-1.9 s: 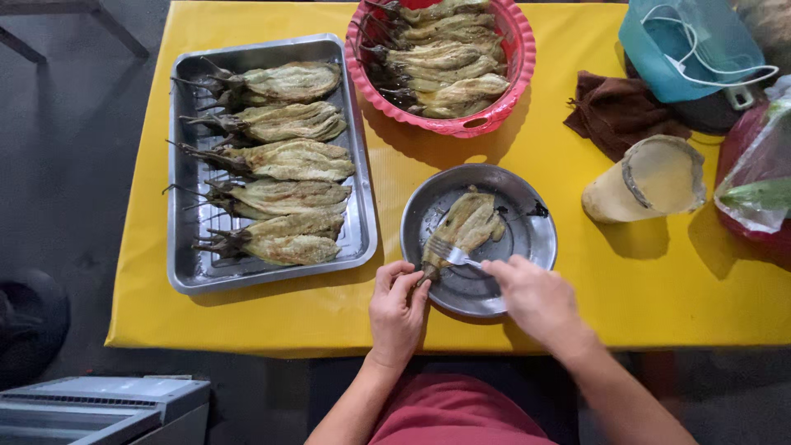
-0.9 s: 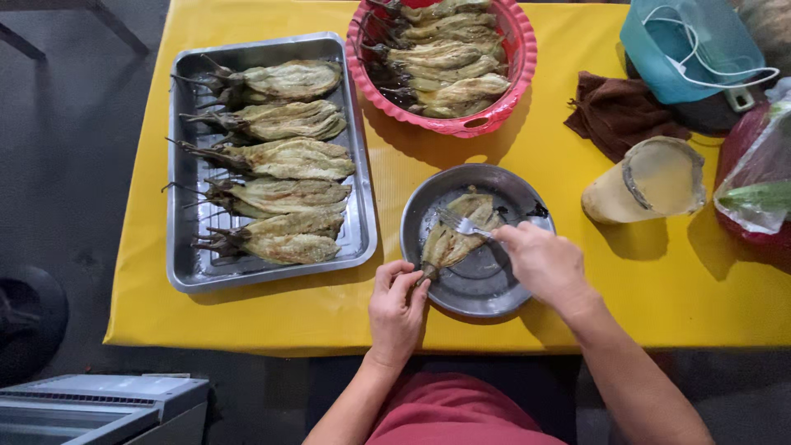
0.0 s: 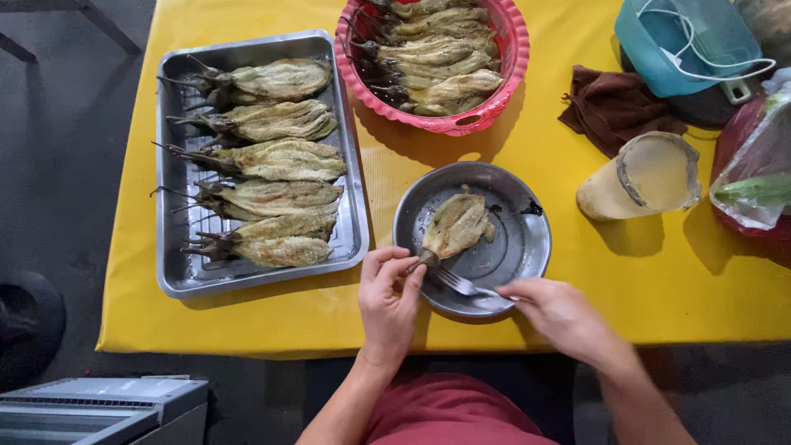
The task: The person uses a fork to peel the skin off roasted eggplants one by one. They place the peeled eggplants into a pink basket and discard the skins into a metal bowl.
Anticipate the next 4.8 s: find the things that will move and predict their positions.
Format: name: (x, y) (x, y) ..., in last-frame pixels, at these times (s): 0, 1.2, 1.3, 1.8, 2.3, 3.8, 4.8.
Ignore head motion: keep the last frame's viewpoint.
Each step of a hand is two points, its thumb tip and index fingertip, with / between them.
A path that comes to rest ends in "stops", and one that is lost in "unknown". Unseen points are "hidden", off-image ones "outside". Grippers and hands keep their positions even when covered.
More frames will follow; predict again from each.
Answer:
metal fork: (477, 290) (406, 259) (439, 258) (519, 262) (481, 186) (489, 225) (485, 214)
peeled roasted eggplant: (455, 226) (271, 192) stops
peeled roasted eggplant: (426, 52) (426, 52) (426, 52) (426, 52) (430, 63) (437, 225) (436, 221)
left hand: (422, 268)/(415, 261) (220, 183)/(189, 164) (256, 166)/(230, 142) (376, 56)/(372, 52) (358, 55)/(356, 51) (402, 269)/(392, 269) (405, 272)/(393, 271)
right hand: (516, 302)/(503, 289) (442, 273)/(435, 263) (470, 276)/(460, 263) (552, 288)/(545, 274) (508, 200)/(501, 187) (516, 243)/(506, 231) (511, 227)/(499, 219)

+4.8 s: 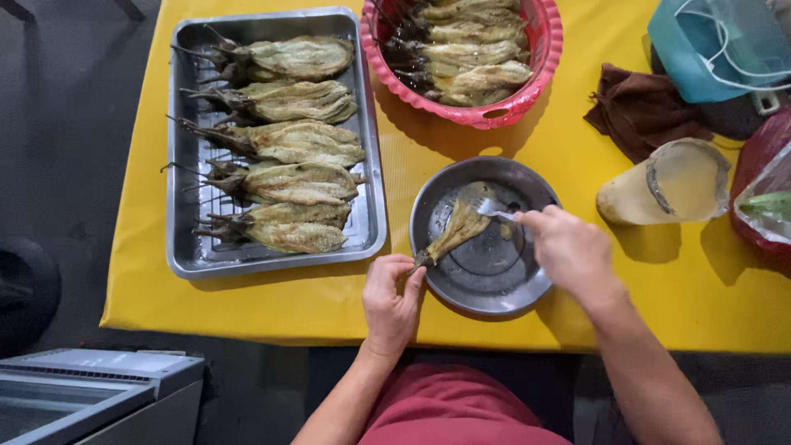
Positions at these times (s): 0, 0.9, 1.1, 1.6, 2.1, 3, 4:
metal fork: (504, 214) (479, 242) (469, 251) (466, 270) (504, 243) (499, 225) (465, 250)
peeled roasted eggplant: (462, 221) (461, 217) (461, 218) (462, 219) (459, 224) (466, 225) (401, 232)
left hand: (421, 270)/(408, 269) (427, 272)/(412, 272) (429, 273)/(414, 271) (431, 273)/(421, 262) (430, 274)/(425, 262) (432, 274)/(427, 262) (336, 253)/(334, 242)
right hand: (531, 229)/(518, 220) (507, 264)/(493, 252) (502, 273)/(486, 258) (500, 291)/(485, 274) (534, 265)/(522, 253) (529, 245)/(518, 234) (485, 275)/(471, 254)

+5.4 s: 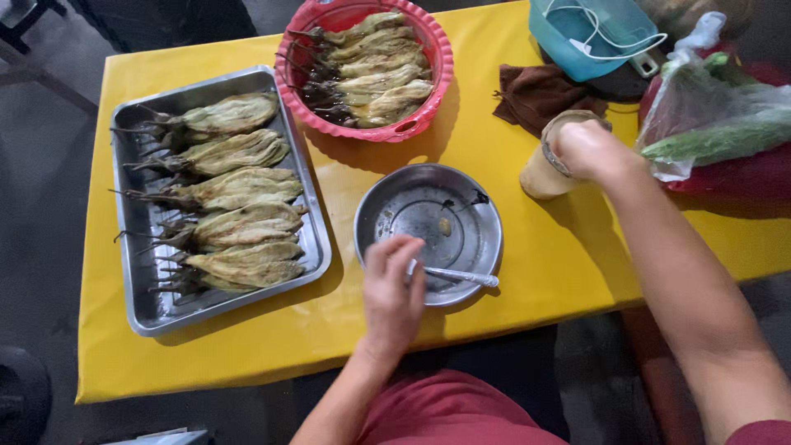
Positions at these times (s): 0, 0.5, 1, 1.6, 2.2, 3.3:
left hand: (416, 262)/(412, 242) (396, 282)/(396, 267) (332, 299)/(326, 285) (332, 290)/(321, 272) (331, 286)/(320, 269) (330, 283)/(319, 265)
right hand: (560, 156)/(562, 152) (553, 167)/(545, 158) (545, 93)/(545, 107) (302, 11)/(312, 25) (280, 22)/(290, 35) (247, 3)/(249, 17)

